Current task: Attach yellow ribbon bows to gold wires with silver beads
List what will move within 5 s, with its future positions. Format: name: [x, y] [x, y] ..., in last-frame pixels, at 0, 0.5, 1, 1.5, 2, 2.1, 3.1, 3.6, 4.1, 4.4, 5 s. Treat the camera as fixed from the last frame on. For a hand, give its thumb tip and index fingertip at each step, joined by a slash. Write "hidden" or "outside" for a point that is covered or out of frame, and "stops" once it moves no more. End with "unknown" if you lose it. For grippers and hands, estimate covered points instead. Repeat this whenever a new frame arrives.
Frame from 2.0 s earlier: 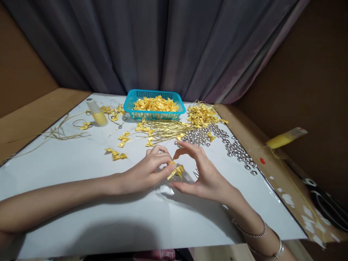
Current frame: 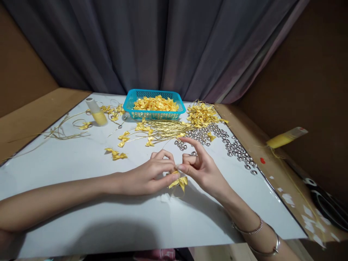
yellow ribbon bow with gold wire: [179, 182] [178, 184] [178, 190] [177, 183] [174, 180] [174, 180] [176, 174] [177, 172] [177, 173] [176, 173] [177, 177]
left hand: [178, 177]/[177, 185] [178, 179]/[173, 189] [176, 187]/[174, 194] [177, 178]/[173, 186] [176, 175]/[172, 182] [175, 172]/[172, 181] [176, 164]/[169, 176] [175, 171]/[172, 176] [175, 170]/[170, 176] [175, 169]/[171, 176] [176, 171]/[173, 179]
right hand: [178, 162]/[179, 141] [201, 141]/[204, 127] [209, 137]/[211, 126] [183, 172]/[185, 167] [179, 179]/[179, 181] [180, 178]/[179, 180] [182, 173]/[176, 171] [182, 172]/[178, 169] [186, 173]/[181, 162] [187, 170]/[181, 164] [184, 174]/[179, 166]

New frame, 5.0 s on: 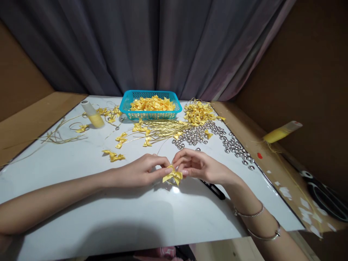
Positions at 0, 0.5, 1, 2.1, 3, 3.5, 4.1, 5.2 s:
yellow ribbon bow with gold wire: [173, 175] [173, 175] [172, 175] [169, 173] [173, 174] [175, 174] [173, 175] [172, 184]
left hand: [173, 170]/[170, 178] [174, 171]/[169, 180] [173, 169]/[167, 178] [168, 168]/[166, 177] [171, 175]/[172, 183] [173, 176]/[173, 183] [172, 175]/[171, 183] [173, 184]/[170, 192]
right hand: [180, 172]/[175, 165] [177, 170]/[172, 174] [178, 158]/[174, 160] [168, 180]/[177, 176] [170, 180]/[177, 183] [171, 183]/[179, 186] [181, 182]/[188, 180] [179, 182]/[173, 184]

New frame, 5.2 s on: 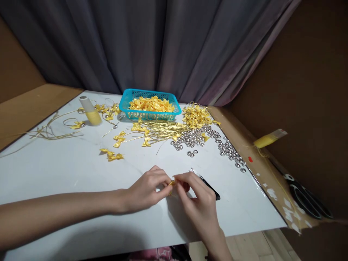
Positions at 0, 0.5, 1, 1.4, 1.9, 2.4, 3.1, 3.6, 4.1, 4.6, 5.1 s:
yellow ribbon bow with gold wire: [173, 185] [174, 187] [173, 187] [175, 189] [176, 189] [175, 187] [175, 189] [173, 180] [171, 174] [173, 177] [174, 177]
left hand: [173, 185]/[170, 192] [174, 187]/[171, 194] [174, 187]/[171, 195] [174, 192]/[173, 199] [174, 193]/[174, 199] [172, 190]/[173, 196] [173, 193]/[176, 196] [171, 182]/[171, 187] [170, 177]/[169, 182] [171, 179]/[171, 183] [172, 180]/[174, 183]
right hand: [180, 182]/[174, 184] [184, 178]/[180, 179] [182, 182]/[180, 183] [184, 181]/[182, 183] [184, 183]/[183, 185] [183, 200]/[181, 202] [183, 181]/[183, 178] [180, 185]/[182, 181] [173, 188]/[177, 177] [172, 188]/[169, 188] [172, 186]/[170, 193]

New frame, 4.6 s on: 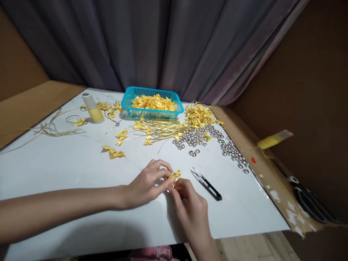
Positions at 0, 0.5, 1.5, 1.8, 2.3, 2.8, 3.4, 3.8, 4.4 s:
left hand: [173, 178]/[173, 182] [174, 179]/[176, 182] [174, 177]/[180, 177] [174, 174]/[177, 178] [179, 174]/[176, 178] [177, 172]/[175, 178] [177, 173]/[175, 178] [178, 174]/[176, 179] [175, 170]/[174, 175]
right hand: [174, 187]/[171, 187] [174, 185]/[172, 192] [174, 181]/[172, 193] [175, 180]/[175, 194] [173, 182]/[176, 195] [172, 182]/[172, 191] [175, 183]/[172, 183] [177, 181]/[175, 181] [180, 187]/[184, 177]

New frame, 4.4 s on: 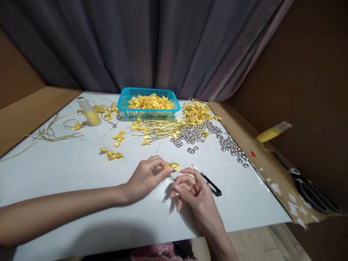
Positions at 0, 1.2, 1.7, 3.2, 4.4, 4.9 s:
yellow ribbon bow with gold wire: [172, 167] [176, 184] [174, 186] [172, 177] [174, 175] [171, 168]
left hand: [172, 168]/[171, 172] [177, 184]/[175, 189] [175, 187]/[173, 191] [176, 180]/[171, 187] [172, 166]/[172, 180] [173, 174]/[169, 166]
right hand: [177, 184]/[181, 174] [174, 167]/[175, 145] [195, 143]/[203, 130] [185, 168]/[177, 174] [182, 161]/[176, 168] [184, 161]/[175, 167]

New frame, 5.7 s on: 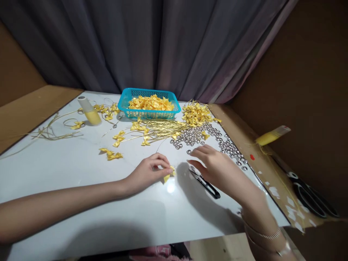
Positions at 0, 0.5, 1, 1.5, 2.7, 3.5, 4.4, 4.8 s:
yellow ribbon bow with gold wire: [169, 174] [166, 170] [164, 167] [166, 168] [164, 170] [160, 169] [163, 170] [162, 171]
black thread snips: [205, 183] [205, 174] [180, 184] [172, 181] stops
left hand: [173, 170]/[172, 175] [171, 164]/[171, 167] stops
right hand: [192, 163]/[193, 166] [211, 178]/[206, 181] [174, 183]/[173, 179] [170, 177]/[165, 173] [167, 176]/[162, 178] stops

